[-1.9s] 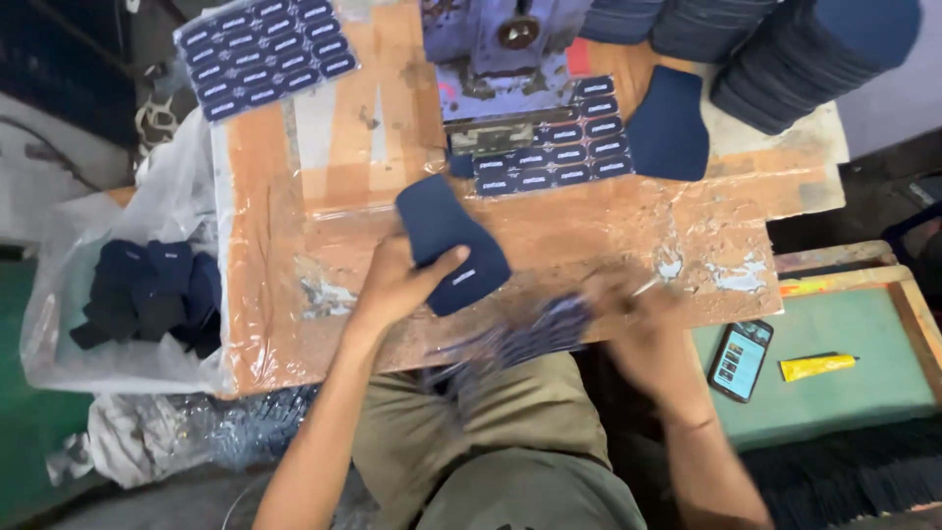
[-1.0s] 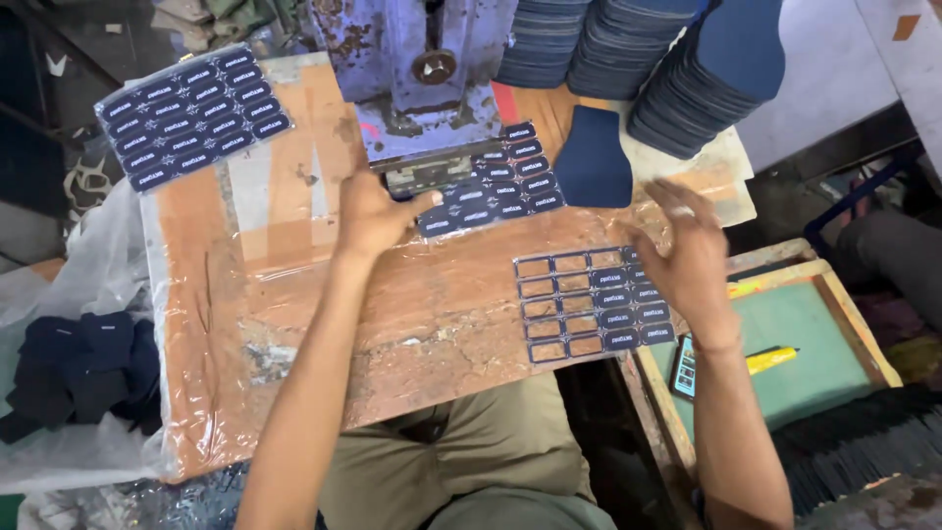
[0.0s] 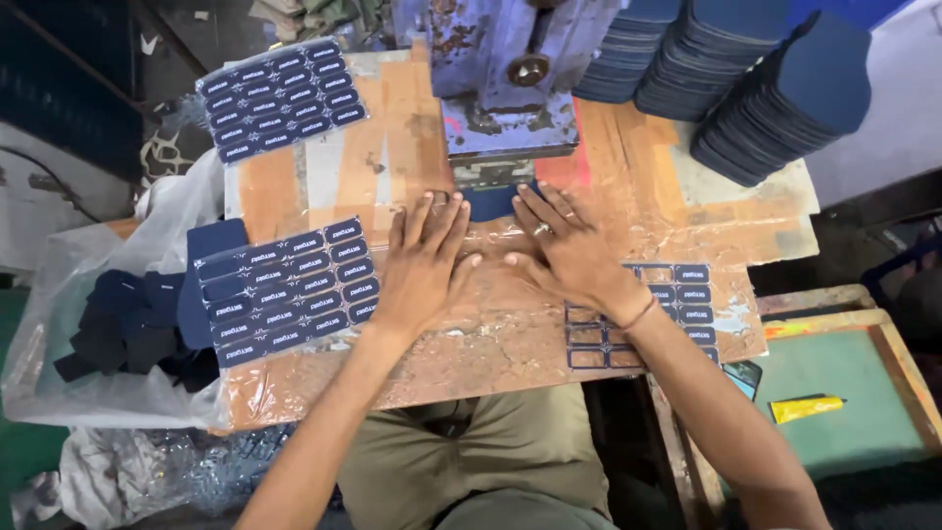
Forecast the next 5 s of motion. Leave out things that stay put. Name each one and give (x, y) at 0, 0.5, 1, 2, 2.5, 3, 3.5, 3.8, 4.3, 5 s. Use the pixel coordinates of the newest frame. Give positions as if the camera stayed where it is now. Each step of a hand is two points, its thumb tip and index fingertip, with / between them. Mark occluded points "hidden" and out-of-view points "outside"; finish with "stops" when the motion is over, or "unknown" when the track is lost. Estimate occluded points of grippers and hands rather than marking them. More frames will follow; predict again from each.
navy label transfer sheet, half used: (648, 317) (648, 317) (712, 326) (470, 211) (473, 212) (474, 213) (485, 209) stops
navy label transfer sheet, nearly full: (289, 291) (289, 291) (289, 291) (289, 291) (289, 291) (289, 291) (306, 284) (314, 346) (497, 299) (645, 275)
navy fabric piece: (215, 280) (215, 280) (215, 280) (215, 280) (215, 280) (215, 280) (239, 256) (228, 331) (436, 281) (356, 253)
left hand: (478, 258)/(463, 203) (492, 264)/(479, 212) (487, 267)/(467, 216) (468, 252)/(465, 218) (470, 252)/(465, 216) (470, 252)/(464, 218) (299, 271)/(243, 243) (270, 378)/(227, 358) (440, 259)/(428, 229) (420, 302)/(422, 272)
right hand: (510, 259)/(518, 203) (503, 254)/(509, 214) (762, 340)/(763, 345) (533, 224)/(541, 186) (533, 227)/(543, 187) (533, 228)/(546, 190) (602, 302)/(605, 271) (566, 343)/(578, 284) (540, 292)/(533, 265) (684, 268)/(701, 250)

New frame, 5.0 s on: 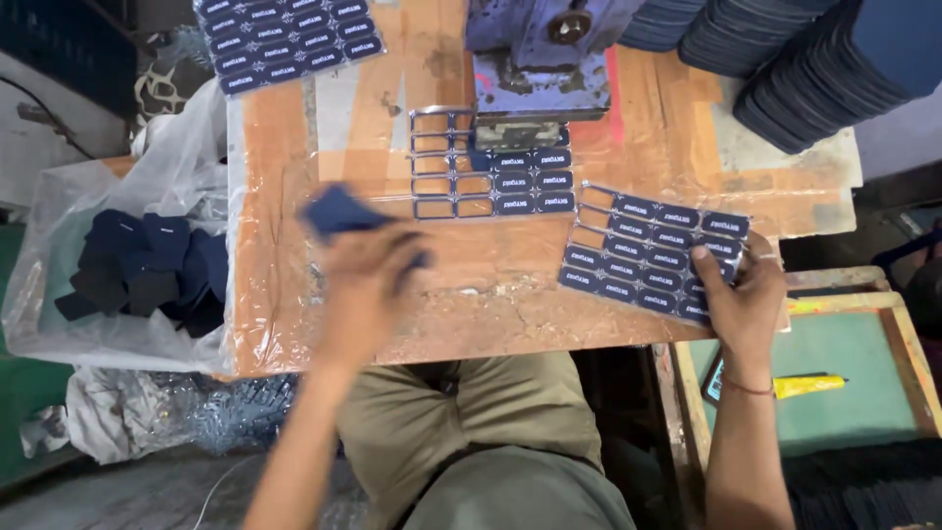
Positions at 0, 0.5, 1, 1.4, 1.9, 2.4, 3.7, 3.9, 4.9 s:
navy label transfer sheet, half used: (490, 168) (518, 176) (361, 251) (292, 282) stops
navy label transfer sheet, nearly full: (652, 258) (654, 254) (632, 260) (657, 269) (657, 269) (657, 269) (657, 269) (657, 269) (750, 304)
navy fabric piece: (353, 224) (176, 287) hidden hidden hidden hidden hidden hidden hidden
navy fabric piece: (486, 159) (490, 123) (315, 183) (265, 229) stops
stack of navy fabric pieces: (832, 74) (832, 74) (832, 74) (832, 74) (805, 112) (769, 95) (753, 104) stops
left hand: (419, 278)/(421, 246) (503, 159)/(432, 79) (363, 226)/(320, 146) (653, 240)/(633, 155) (778, 138)/(717, 126) (707, 149)/(674, 133) (488, 240)/(463, 178) (493, 226)/(482, 171) (508, 237)/(488, 184)
right hand: (693, 252)/(713, 233) (699, 252)/(719, 233) (690, 251)/(713, 224) outside/(897, 63) (833, 127)/(806, 115) (786, 120)/(794, 93) (514, 237)/(542, 171) (506, 214)/(532, 154) (783, 329)/(787, 323)

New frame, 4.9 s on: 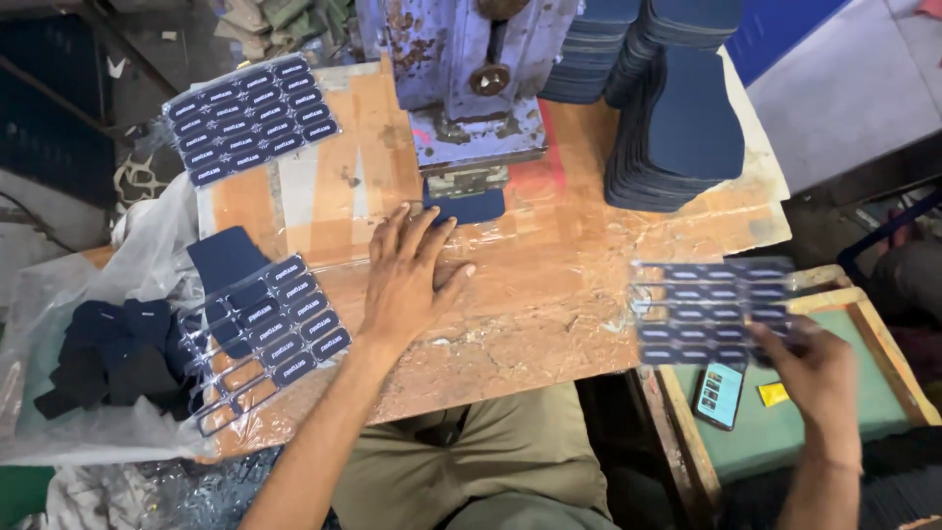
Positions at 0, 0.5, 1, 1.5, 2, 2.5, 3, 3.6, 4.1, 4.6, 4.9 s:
navy label transfer sheet, half used: (265, 346) (265, 346) (265, 346) (265, 346) (265, 346) (265, 346) (296, 377) (444, 366) (600, 288) (609, 290) (638, 291)
navy label transfer sheet, nearly full: (711, 311) (514, 216) (506, 180) (507, 181) (511, 180) (515, 174) (525, 184) (525, 184) (525, 184) (501, 182) (497, 185)
navy fabric piece: (238, 287) (238, 287) (238, 287) (238, 287) (238, 287) (238, 287) (222, 344) (458, 293) (307, 278) hidden hidden
navy fabric piece: (467, 205) (450, 212) (450, 212) (450, 212) (450, 212) (450, 212) (450, 212) (450, 212) (450, 212) (430, 207) (427, 191)
left hand: (471, 271)/(448, 222) (464, 275)/(441, 216) (468, 270)/(444, 219) (467, 271)/(446, 218) (468, 272)/(447, 219) (469, 276)/(447, 214) (280, 372)/(236, 351) (444, 263)/(451, 267) (374, 320)/(385, 302) (442, 215)/(383, 154) (456, 213)/(424, 158)
right hand: (743, 332)/(748, 325) (566, 224)/(567, 204) (558, 181)/(560, 175) (560, 178)/(562, 168) (560, 178)/(561, 168) (565, 185)/(573, 163) (570, 338)/(574, 297) (498, 365)/(488, 350) (636, 278)/(651, 246) (667, 273)/(677, 248) (703, 190)/(750, 137)

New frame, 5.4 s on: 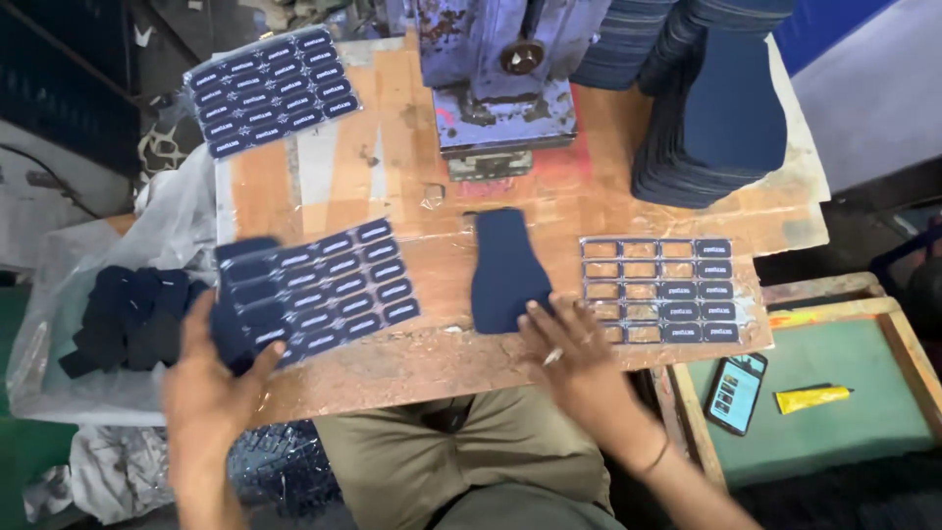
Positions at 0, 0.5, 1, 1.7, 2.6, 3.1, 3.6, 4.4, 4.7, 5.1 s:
navy label transfer sheet, half used: (658, 290) (658, 290) (658, 290) (543, 251) (461, 190) (464, 188) (465, 180) stops
navy label transfer sheet, nearly full: (321, 294) (308, 286) (308, 286) (308, 286) (308, 286) (308, 286) (308, 286) (309, 289) (313, 375) (509, 307)
navy fabric piece: (247, 302) (245, 296) (245, 296) (245, 296) (245, 296) (245, 296) (245, 296) (233, 290) (248, 379) (457, 308)
navy fabric piece: (508, 272) (480, 183) (484, 184) (493, 187) (475, 189) stops
left hand: (281, 349)/(205, 291) (478, 248)/(464, 193) (482, 249)/(465, 199) (480, 262)/(466, 202) (459, 227)/(456, 201) (460, 229)/(457, 202) (464, 323)/(445, 281) (255, 310)/(139, 273) (283, 418)/(245, 389) (428, 319)/(380, 261)
right hand: (528, 368)/(526, 324) (489, 251)/(499, 197) (499, 258)/(507, 207) (583, 261)/(578, 254) (524, 209)/(537, 166) (527, 209)/(539, 168) (563, 279)/(569, 251) (565, 290)/(567, 282) (511, 335)/(538, 268) (538, 319)/(543, 296)

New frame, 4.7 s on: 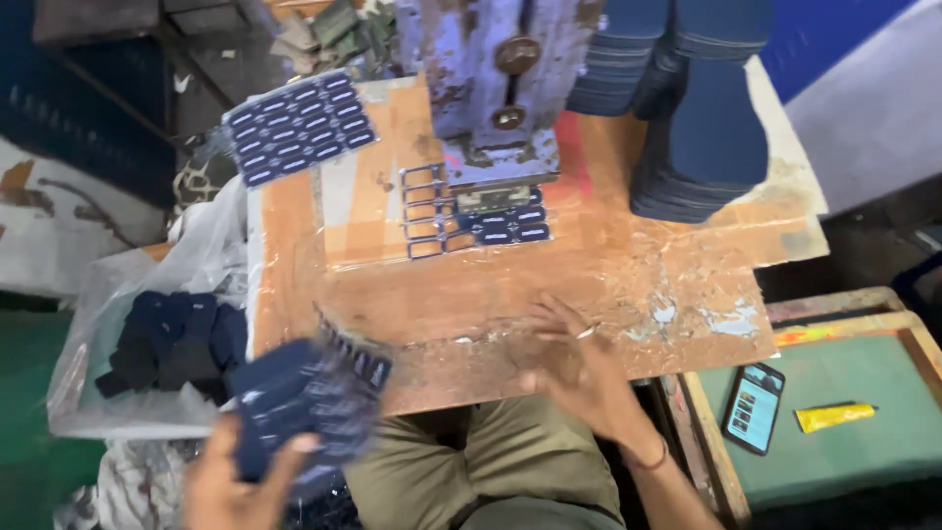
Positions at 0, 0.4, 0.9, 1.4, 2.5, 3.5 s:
navy label transfer sheet, nearly full: (336, 397) (518, 333) (542, 516) (504, 301) (654, 285) (681, 308)
navy fabric piece: (277, 400) (469, 334) (459, 316) (448, 298) (180, 297) hidden
left hand: (307, 438)/(274, 410) (442, 344)/(398, 290) (484, 308)/(467, 330) (413, 261)/(434, 241) (344, 293)/(319, 247) (455, 267)/(454, 221)
right hand: (520, 360)/(544, 295) (548, 345)/(553, 323) (586, 507)/(550, 494) (557, 312)/(549, 287) (699, 301)/(709, 287) (721, 196)/(729, 165)

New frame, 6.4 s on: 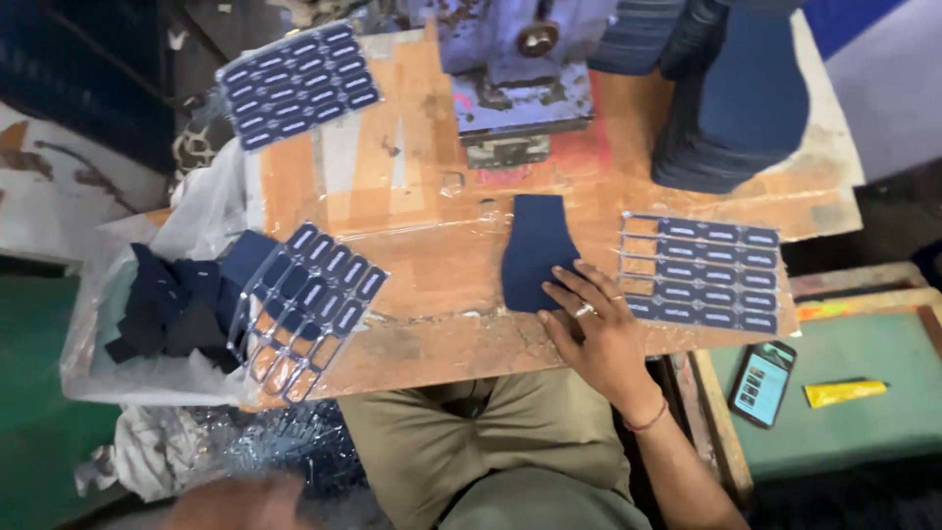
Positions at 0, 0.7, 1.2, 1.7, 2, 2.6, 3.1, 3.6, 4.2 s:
navy label transfer sheet, half used: (306, 312) (306, 312) (306, 312) (306, 312) (306, 312) (306, 312) (306, 312) (306, 312) (319, 289)
navy label transfer sheet, nearly full: (698, 274) (698, 274) (698, 274) (768, 298) (538, 240) (555, 145) (557, 145) (561, 146) (573, 133)
navy fabric piece: (265, 283) (265, 283) (265, 283) (265, 283) (265, 283) (265, 283) (265, 283) (265, 283) (271, 259)
navy fabric piece: (539, 253) (518, 190) (502, 181) (508, 178) stops
left hand: (246, 510)/(215, 483) (491, 255)/(471, 195) (502, 242)/(487, 194) (503, 245)/(485, 196) (495, 258)/(483, 214) (502, 236)/(486, 190) (502, 236)/(489, 190) (503, 236)/(488, 190) (334, 272)/(230, 228)
right hand: (547, 317)/(552, 290) (519, 270)/(532, 204) (509, 245)/(518, 200) (820, 321)/(831, 318) (595, 251)/(590, 237) (608, 139)/(617, 120) (608, 136)/(613, 125) (606, 137)/(613, 118) (638, 242)/(643, 211)

